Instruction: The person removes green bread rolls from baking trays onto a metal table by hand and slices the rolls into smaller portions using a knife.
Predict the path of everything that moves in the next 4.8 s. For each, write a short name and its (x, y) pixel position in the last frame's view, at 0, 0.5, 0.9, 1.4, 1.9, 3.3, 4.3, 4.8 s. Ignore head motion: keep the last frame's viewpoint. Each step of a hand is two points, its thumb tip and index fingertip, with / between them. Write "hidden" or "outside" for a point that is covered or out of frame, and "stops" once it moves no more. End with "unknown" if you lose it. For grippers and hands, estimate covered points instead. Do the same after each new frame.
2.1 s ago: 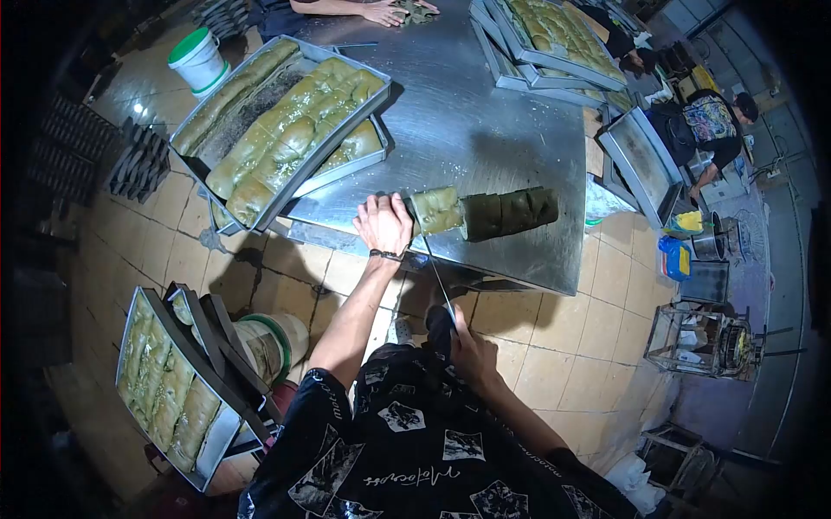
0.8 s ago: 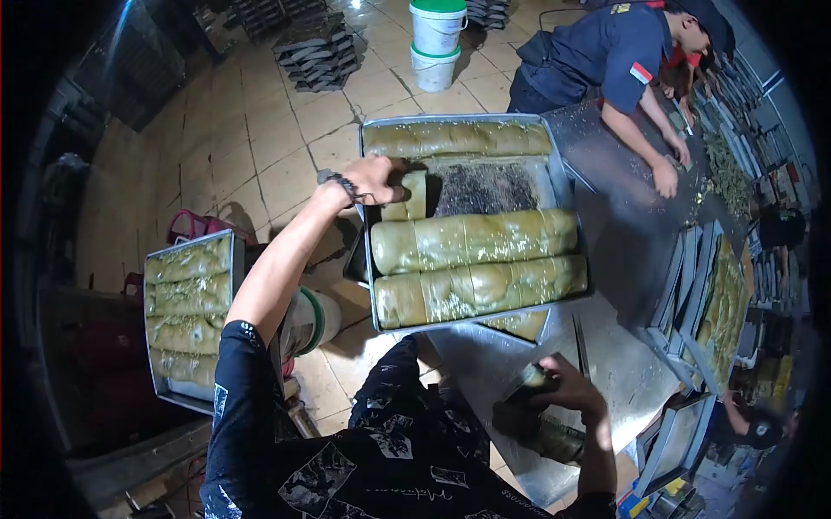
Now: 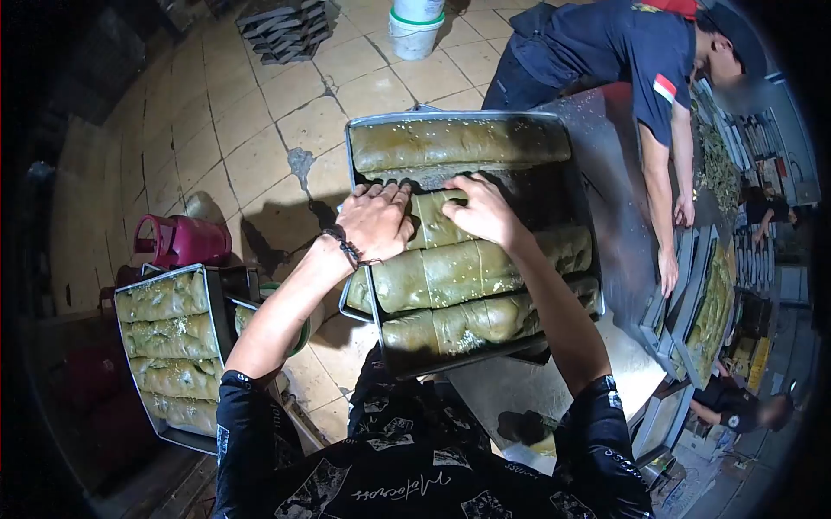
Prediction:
cut green bread piece: (522, 427) (522, 427) (527, 422) (571, 284) (495, 212) stops
cut green bread piece: (559, 437) (559, 437) (548, 436) (595, 361) (534, 206) (561, 241) (543, 217) (535, 207)
cut green bread piece: (576, 448) (576, 448) (576, 448) (576, 448) hidden (581, 441) (554, 204) (568, 204)
left hand: (405, 222)/(403, 184) (557, 417)/(571, 394) (533, 450)/(552, 415) (575, 326)/(581, 271) (499, 215)/(496, 184) (558, 279)/(565, 243) (550, 222)/(542, 177) (425, 165)/(422, 114)
right hand: (443, 207)/(445, 185) (587, 419)/(592, 396) (561, 455)/(572, 429) (606, 388)/(614, 352) (542, 198)/(535, 190) (576, 457)/(589, 427) (552, 213)/(547, 186) (547, 158)/(543, 128)

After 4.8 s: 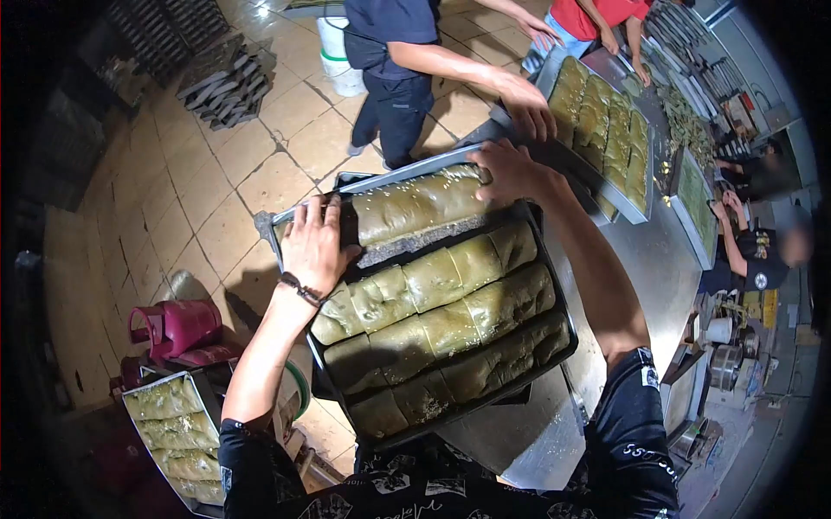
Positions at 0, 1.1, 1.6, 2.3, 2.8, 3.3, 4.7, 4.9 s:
long knife with dark handle: (574, 396) hidden (575, 390) (565, 478) (561, 483) (570, 473) (554, 481) (544, 479)
long green sesame bread roll: (400, 209) (568, 445) (543, 462) (535, 467) stops
left hand: (351, 249)/(334, 198) (518, 468)/(528, 417) (536, 459)/(544, 435) (582, 466)/(582, 454) stops
right hand: (484, 198)/(475, 163) (607, 463)/(631, 423) (581, 427)/(590, 414) (544, 512)/(550, 502) (534, 517)/(554, 510) (542, 506)/(564, 500) (530, 515)/(549, 507) (515, 518)/(536, 508)

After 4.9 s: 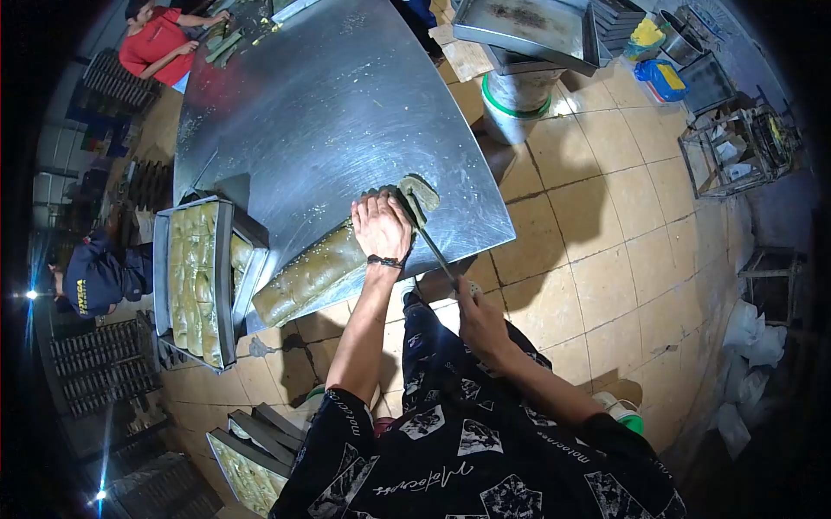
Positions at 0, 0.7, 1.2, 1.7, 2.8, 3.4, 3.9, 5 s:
long knife with dark handle: (431, 244) (433, 216) (315, 119) (427, 167) (483, 207) (463, 223) (463, 205) (455, 197)
long green sesame bread roll: (328, 265) (323, 256) (322, 261) (317, 266) (356, 214) stops
thin green bread end slice: (421, 192) (421, 192) (354, 133) (284, 80) stops
left hand: (391, 198)/(385, 190) (353, 213)/(347, 200) (260, 294)/(251, 291) (253, 296)/(257, 292) (439, 174)/(430, 165) (439, 170)/(430, 172) stops
right hand: (463, 313)/(464, 277) (459, 267)/(465, 245) (342, 135)/(347, 126) (424, 222)/(434, 218) (486, 258)/(494, 234) (469, 287)/(484, 257) (467, 284)/(481, 252) (465, 276)/(480, 242)

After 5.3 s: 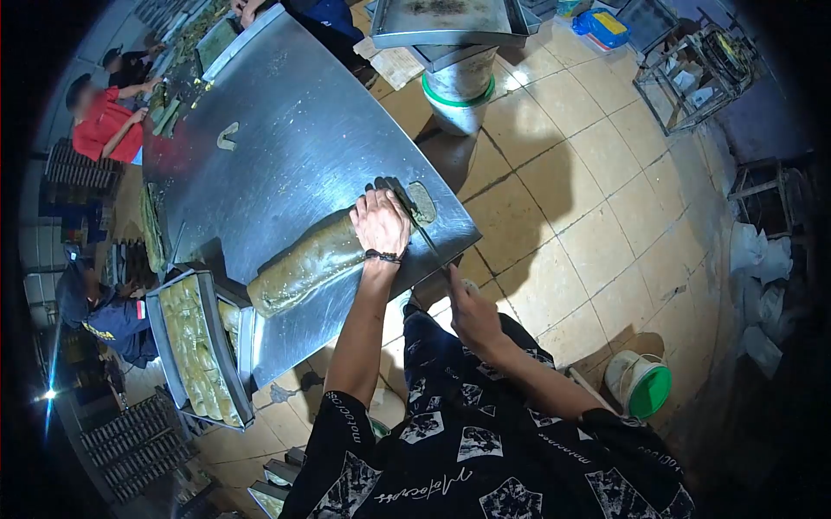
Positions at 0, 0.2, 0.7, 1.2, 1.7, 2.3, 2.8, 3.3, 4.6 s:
long knife with dark handle: (422, 234) (427, 242) (378, 195) (335, 155) (242, 156) (349, 246) (335, 244) (334, 239) (357, 260)
long green sesame bread roll: (321, 256) (321, 255) (325, 251) (311, 291) stops
thin green bread end slice: (421, 202) (421, 202) (421, 202) (373, 176) (230, 127) stops
left hand: (389, 195)/(383, 196) (389, 193)/(382, 194) (369, 217)/(346, 201) (321, 253)/(305, 262) (349, 275)/(310, 242) (320, 233)/(319, 235) stops
right hand: (447, 303)/(455, 265) (452, 312)/(460, 274) (491, 333)/(492, 305) (378, 182)/(379, 168) (272, 181)/(279, 169) (399, 292)/(390, 260) (383, 288)/(378, 262) (385, 282)/(376, 254) (411, 296)/(393, 272)

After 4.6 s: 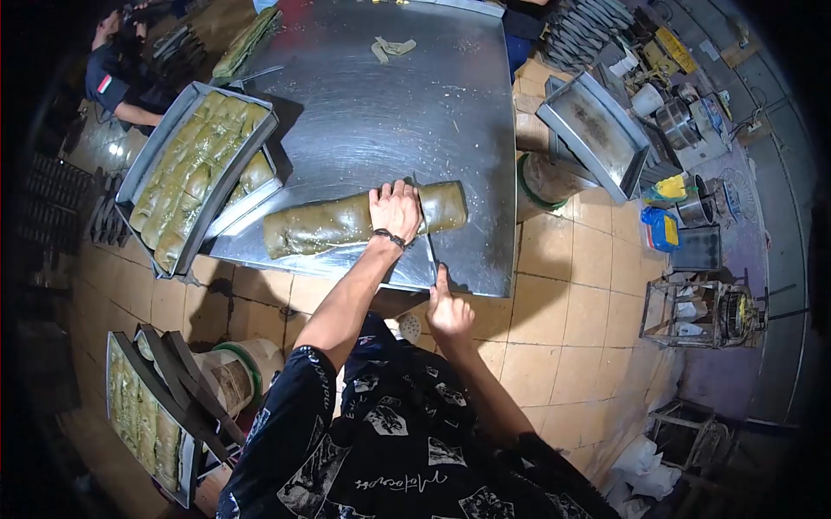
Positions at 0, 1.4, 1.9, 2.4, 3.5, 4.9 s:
long knife with dark handle: (427, 236) (380, 208) (387, 252) (379, 225) (389, 293) (347, 277)
left hand: (414, 192)/(407, 194) (375, 198)/(369, 201) (375, 199)/(370, 200) (373, 203)/(370, 203) (334, 202)/(329, 200) (333, 209)/(329, 212)
right hand: (439, 296)/(449, 269) (386, 277)/(398, 251) (388, 304)/(401, 276) (385, 284)/(396, 260) (394, 362)/(404, 335) (352, 326)/(363, 300)

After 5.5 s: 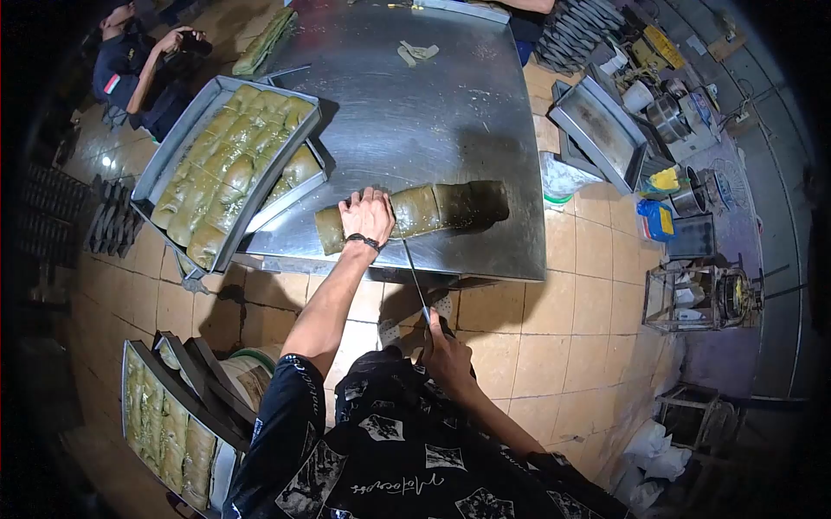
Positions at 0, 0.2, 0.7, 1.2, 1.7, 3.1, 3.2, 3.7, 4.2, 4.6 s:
long knife with dark handle: (415, 279) (412, 269) (426, 293) (357, 230) (354, 231) (380, 276) (388, 288) (430, 288) (409, 135) (402, 132)
green sesame bread piece: hidden hidden hidden hidden hidden (333, 235) (332, 237) (340, 237) (340, 239) (190, 177)
left hand: (385, 197)/(378, 200) (383, 200)/(376, 202) (345, 202)/(340, 201) (346, 210)/(338, 210) (345, 214)/(340, 217) (343, 210)/(338, 215) (343, 209)/(338, 214) (346, 234)/(319, 210) (347, 255)/(322, 224) (200, 190)/(173, 173)
right hand: (425, 328)/(431, 307) (420, 309)/(424, 287) (447, 365)/(452, 340) (375, 290)/(385, 263) (374, 294)/(382, 264) (400, 327)/(402, 304) (415, 351)/(417, 323) (455, 345)/(457, 316) (451, 161)/(450, 147) (382, 215)/(371, 186)

